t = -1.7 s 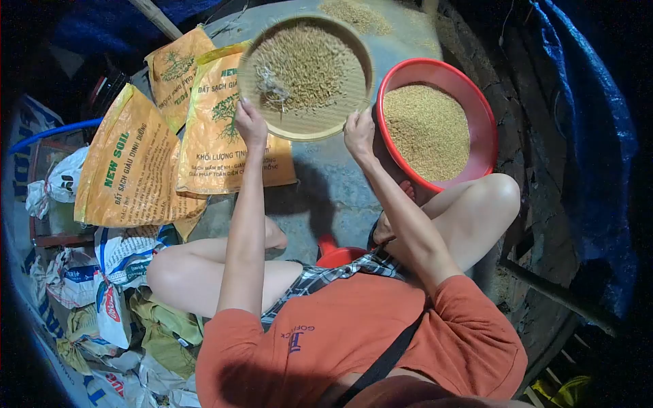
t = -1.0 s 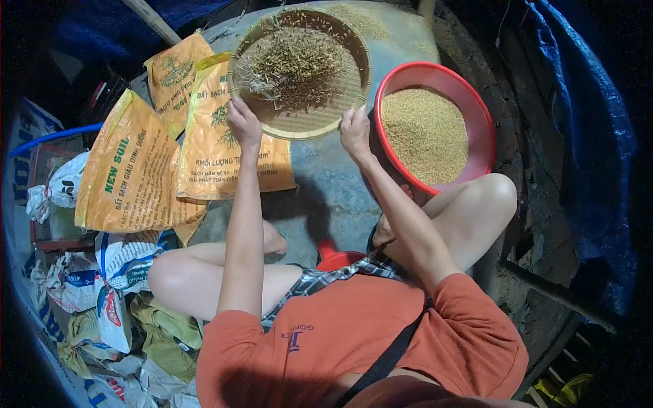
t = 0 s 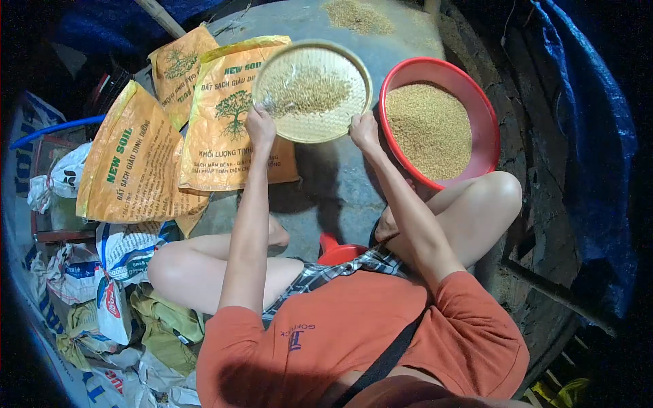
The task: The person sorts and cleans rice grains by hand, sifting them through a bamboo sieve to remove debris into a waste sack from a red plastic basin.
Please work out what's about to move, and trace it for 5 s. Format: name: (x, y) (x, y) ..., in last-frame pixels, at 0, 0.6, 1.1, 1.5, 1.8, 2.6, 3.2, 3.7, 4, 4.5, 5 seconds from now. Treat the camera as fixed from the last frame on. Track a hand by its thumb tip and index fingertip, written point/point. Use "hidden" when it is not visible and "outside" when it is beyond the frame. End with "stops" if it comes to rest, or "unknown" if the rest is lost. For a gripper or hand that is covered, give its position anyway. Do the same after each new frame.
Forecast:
round woven bamboo sieve: (311, 92) (310, 91) (301, 111) (313, 104) (311, 72) (314, 109) (307, 105) (305, 111) (305, 111) (304, 116) (297, 120)
clump of white fibrous debris: (270, 102) (266, 98) (264, 118) (288, 101) (270, 75) (277, 116) (282, 113) (288, 120) (296, 113) (301, 115) (291, 114)
left hand: (259, 104)/(259, 107) (262, 108)/(260, 112) (255, 122)/(259, 130) (263, 114)/(264, 119) (255, 97)/(260, 100) (267, 120)/(267, 125) (288, 119)/(281, 104) (277, 98)/(269, 83) (290, 123)/(290, 103) (291, 118)/(281, 88) (294, 110)/(295, 106)
right hand: (358, 114)/(360, 119) (354, 117)/(355, 121) (337, 122)/(337, 133) (352, 122)/(357, 125) (360, 104)/(367, 102) (354, 128)/(361, 130) (347, 124)/(352, 121) (349, 126)/(351, 126) (348, 125)/(349, 126) (341, 128)/(346, 126) (336, 130)/(340, 126)

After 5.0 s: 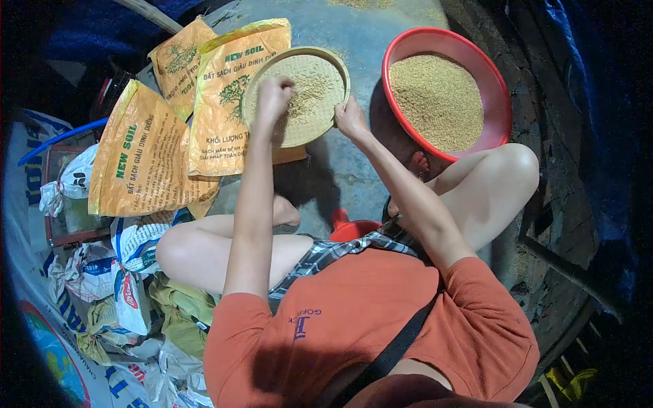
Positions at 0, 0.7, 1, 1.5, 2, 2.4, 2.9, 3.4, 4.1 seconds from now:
clump of white fibrous debris: (290, 92) (298, 91) (266, 92) (277, 98) (266, 100) (276, 100) (265, 88) (292, 87) (267, 97)
left hand: (292, 87)/(293, 83) (298, 99)/(298, 85) (269, 80)/(268, 76) (284, 101)/(273, 90) (270, 89)/(268, 87) (282, 106)/(284, 98) (268, 82)/(269, 78) (299, 96)/(291, 91) (277, 102)/(272, 102)

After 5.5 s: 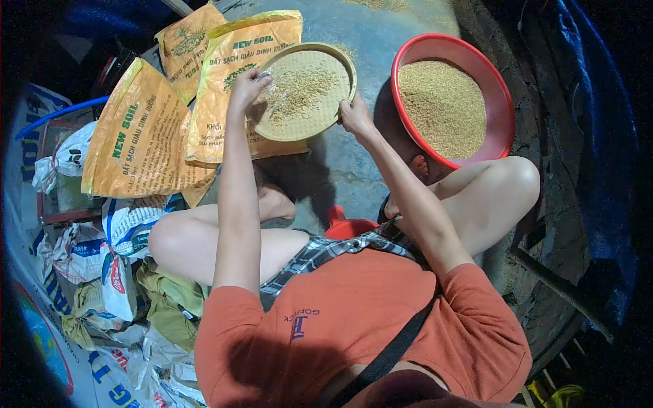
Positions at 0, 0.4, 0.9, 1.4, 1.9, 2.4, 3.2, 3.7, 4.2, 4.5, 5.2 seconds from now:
clump of white fibrous debris: (265, 79) (276, 87) (271, 81) (256, 78) (259, 85) (248, 76) (252, 83) (253, 78) (265, 91) (270, 91) (260, 83)
left hand: (269, 79)/(264, 79) (287, 98)/(279, 95) (280, 89)/(276, 88) (263, 80)/(263, 79) (266, 89)/(262, 89) (255, 71)/(254, 72) (251, 72)/(256, 71) (256, 71)/(258, 68) (272, 103)/(268, 96) (275, 104)/(270, 100) (267, 87)/(262, 87)

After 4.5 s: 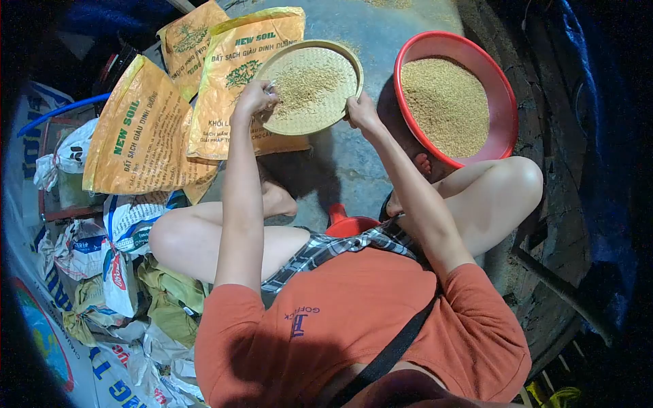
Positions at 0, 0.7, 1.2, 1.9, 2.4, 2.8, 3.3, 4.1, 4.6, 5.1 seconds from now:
round woven bamboo sieve: (307, 88) (307, 87) (306, 90) (306, 91) (307, 91) (307, 90) (308, 89) (325, 126) stops
clump of white fibrous debris: (271, 88) (262, 80) (253, 76) (260, 71) (256, 83) (250, 81) (258, 85) (291, 78) (345, 90) (325, 71)
left hand: (277, 101)/(272, 97) (269, 84)/(264, 84) (261, 85)/(257, 82) (262, 74)/(263, 77) (266, 88)/(261, 86) (257, 84)/(255, 85) (269, 92)/(265, 89) (297, 76)/(302, 74) (349, 99)/(353, 71) (320, 59)/(342, 66)
right hand: (351, 97)/(347, 98) (351, 97)/(347, 98) (351, 98)/(348, 102) (352, 98)/(347, 104) (350, 98)/(348, 101) (350, 99)/(346, 101) (352, 97)/(347, 100) (369, 135)/(375, 133) (346, 82)/(334, 83) (332, 71)/(332, 63)

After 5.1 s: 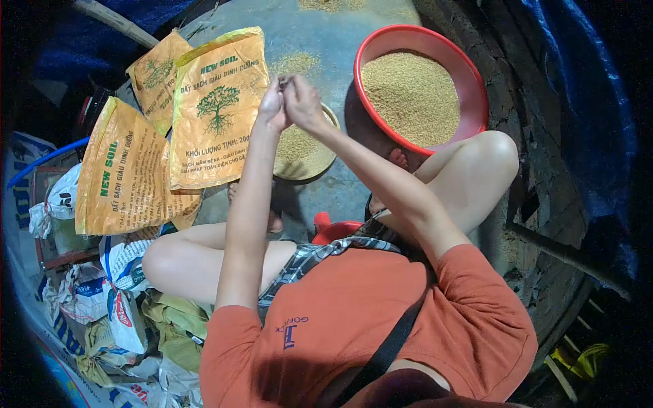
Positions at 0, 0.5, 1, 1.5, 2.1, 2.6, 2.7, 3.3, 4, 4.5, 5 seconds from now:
round woven bamboo sieve: (297, 140) (297, 140) (297, 140) (297, 140) (297, 140) (296, 139) (295, 140) (287, 131) (279, 108) stops
clump of white fibrous debris: (283, 87) (265, 93) (281, 79) hidden hidden hidden hidden hidden hidden hidden hidden
left hand: (277, 76)/(299, 79) (260, 79)/(278, 76) (264, 77)/(280, 79) (249, 84)/(252, 91) (249, 93)/(252, 94) (260, 156)/(260, 155) (258, 155)/(257, 155) (254, 129)/(258, 119) (232, 101)/(232, 101) (245, 113)/(241, 110) (230, 98)/(231, 96)
right hand: (288, 85)/(288, 78) (284, 99)/(283, 97) (285, 73)/(283, 74) (297, 114)/(297, 115) (311, 90)/(310, 89) (332, 148)/(333, 146) (332, 148)/(333, 146) (326, 131)/(326, 136) (326, 109)/(327, 117) stops

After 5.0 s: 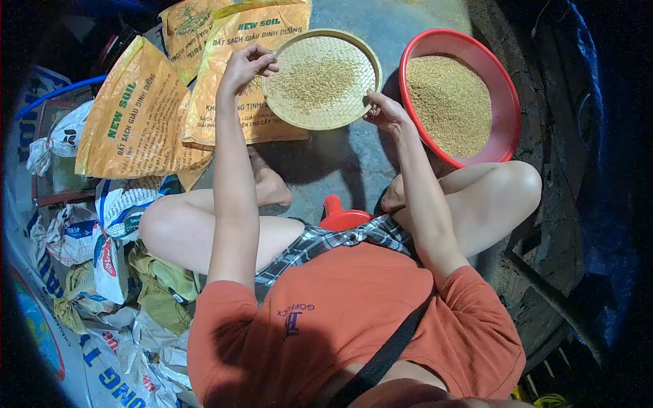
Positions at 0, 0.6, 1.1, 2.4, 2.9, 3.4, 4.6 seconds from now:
left hand: (272, 58)/(272, 56) (280, 72)/(274, 73) (262, 61)/(259, 62) (278, 62)/(274, 64) (274, 86)/(274, 82) (280, 96)/(281, 93) (281, 68)/(279, 66)

